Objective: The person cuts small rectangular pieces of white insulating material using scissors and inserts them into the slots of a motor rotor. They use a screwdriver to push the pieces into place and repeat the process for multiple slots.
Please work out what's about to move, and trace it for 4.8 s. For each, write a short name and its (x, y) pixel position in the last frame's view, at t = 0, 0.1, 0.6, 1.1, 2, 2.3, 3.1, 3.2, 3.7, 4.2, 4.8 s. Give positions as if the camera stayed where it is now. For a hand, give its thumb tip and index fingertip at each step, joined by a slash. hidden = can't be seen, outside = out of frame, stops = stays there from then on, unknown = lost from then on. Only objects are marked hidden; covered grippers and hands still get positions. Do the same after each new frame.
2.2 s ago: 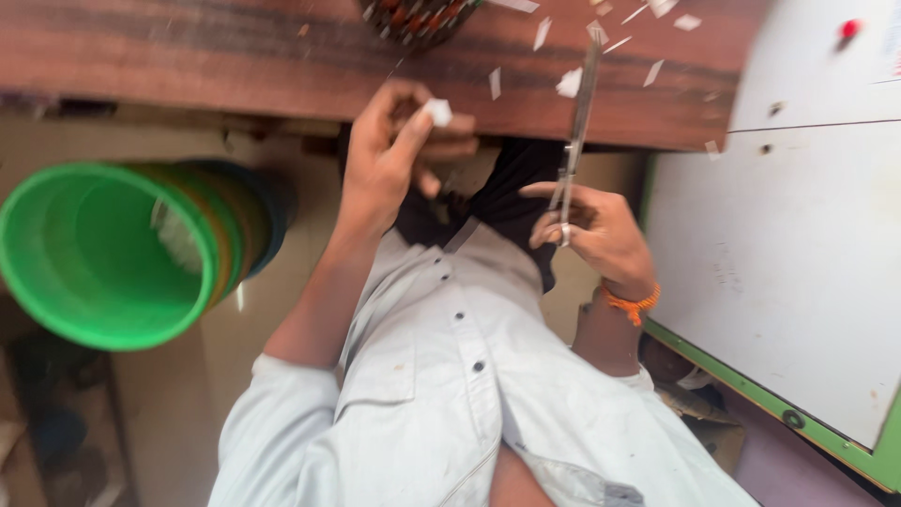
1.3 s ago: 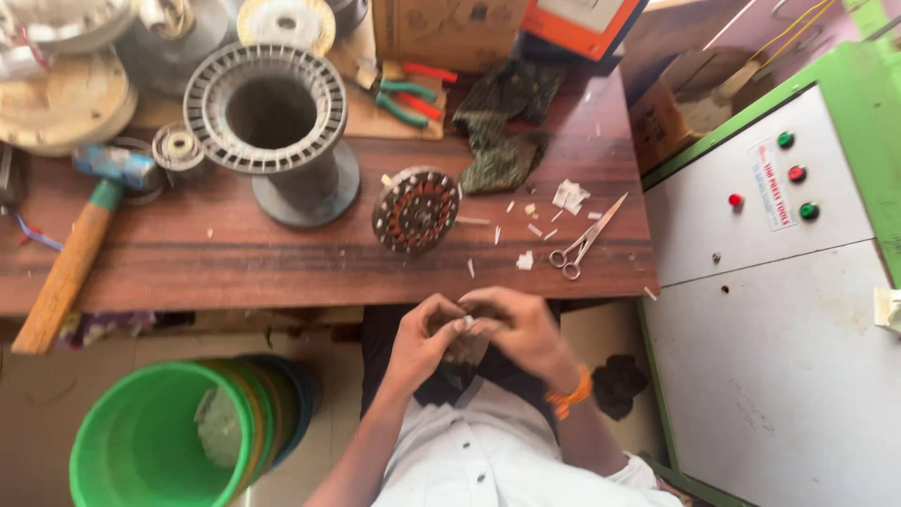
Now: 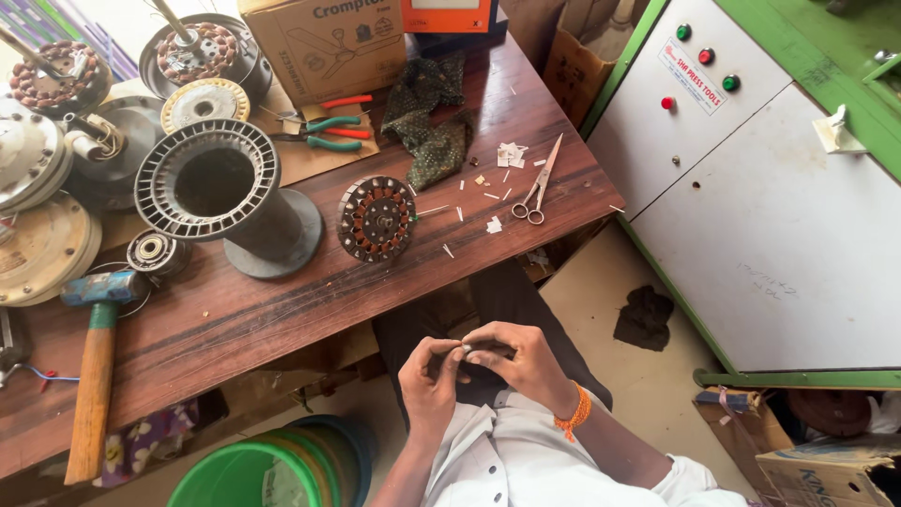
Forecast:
small white insulation piece: (466, 348) (461, 346) (460, 314) (520, 281) (485, 302) (475, 303) (426, 337) (424, 335) (456, 310) (461, 319) (488, 288)
left hand: (462, 349)/(462, 347) (457, 349)/(456, 346) (464, 316)/(461, 311) (521, 283)/(520, 286) (481, 305)/(480, 301) (471, 309)/(469, 307) (424, 336)/(421, 337) (418, 333)/(414, 332) (452, 313)/(445, 306) (465, 327)/(455, 309) (480, 311)/(472, 304)
right hand: (474, 354)/(470, 344) (470, 348)/(466, 339) (471, 316)/(468, 318) (733, 156)/(712, 146) (490, 303)/(486, 290) (479, 306)/(472, 294) (433, 338)/(430, 328) (434, 336)/(427, 325) (462, 312)/(460, 304) (468, 313)/(469, 312) (492, 309)/(491, 321)

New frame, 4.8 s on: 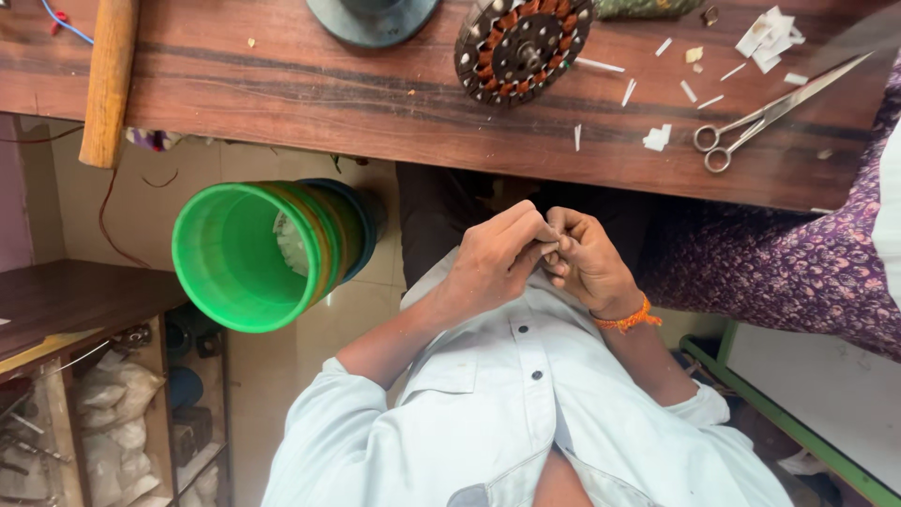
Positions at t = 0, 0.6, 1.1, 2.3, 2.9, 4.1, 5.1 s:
small white insulation piece: (582, 220) (639, 205) (578, 161) (567, 134) (605, 113) (601, 110) (597, 120)
motor rotor with copper windings: (524, 46) (543, 56) (553, 115) (562, 87) (566, 97) (576, 94) (584, 107)
left hand: (557, 242)/(555, 234) (530, 54)/(531, 0) (536, 135)/(543, 98) (548, 97)/(567, 53) (554, 113)/(570, 77) (568, 97)/(586, 79) (565, 129)/(571, 90)
right hand: (569, 237)/(558, 242) (641, 203)/(651, 191) (578, 151)/(591, 157) (572, 130)/(589, 122) (606, 104)/(621, 104) (627, 105)/(611, 101) (608, 109)/(617, 116)

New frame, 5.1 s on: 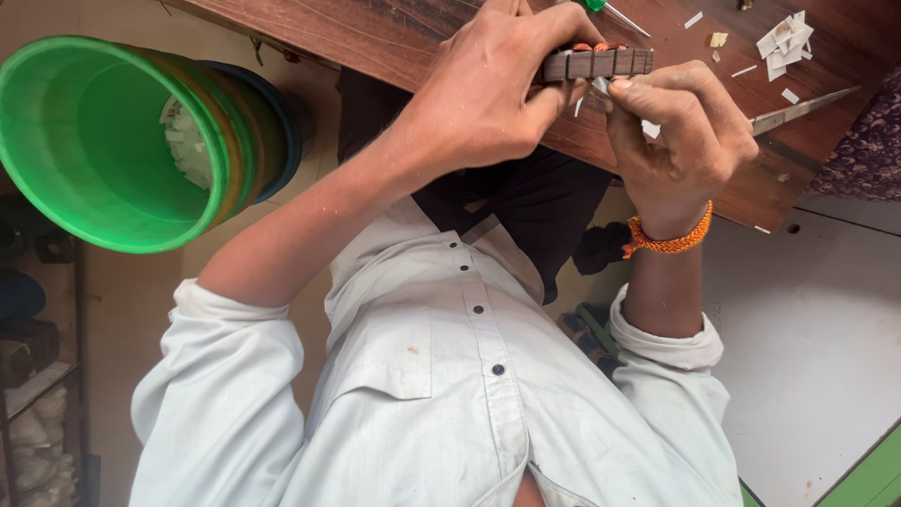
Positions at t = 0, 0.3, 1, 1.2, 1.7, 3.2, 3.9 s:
small white insulation piece: (601, 86) (609, 82) (608, 77) (608, 75) (610, 73) (598, 57) (608, 55)
motor rotor with copper windings: (588, 65) (596, 65) (593, 59) (595, 57) (599, 56) (595, 39) (610, 33)
left hand: (563, 86)/(584, 39) (582, 93)/(598, 38) (581, 86)/(592, 42) (585, 87)/(591, 45) (586, 85)/(590, 46) (573, 64)/(583, 22) (588, 72)/(583, 43)
right hand: (615, 75)/(627, 88) (613, 80)/(628, 82) (612, 76)/(627, 83) (615, 79)/(623, 81) (616, 76)/(628, 81) (609, 74)/(608, 62) (616, 59)/(612, 55)

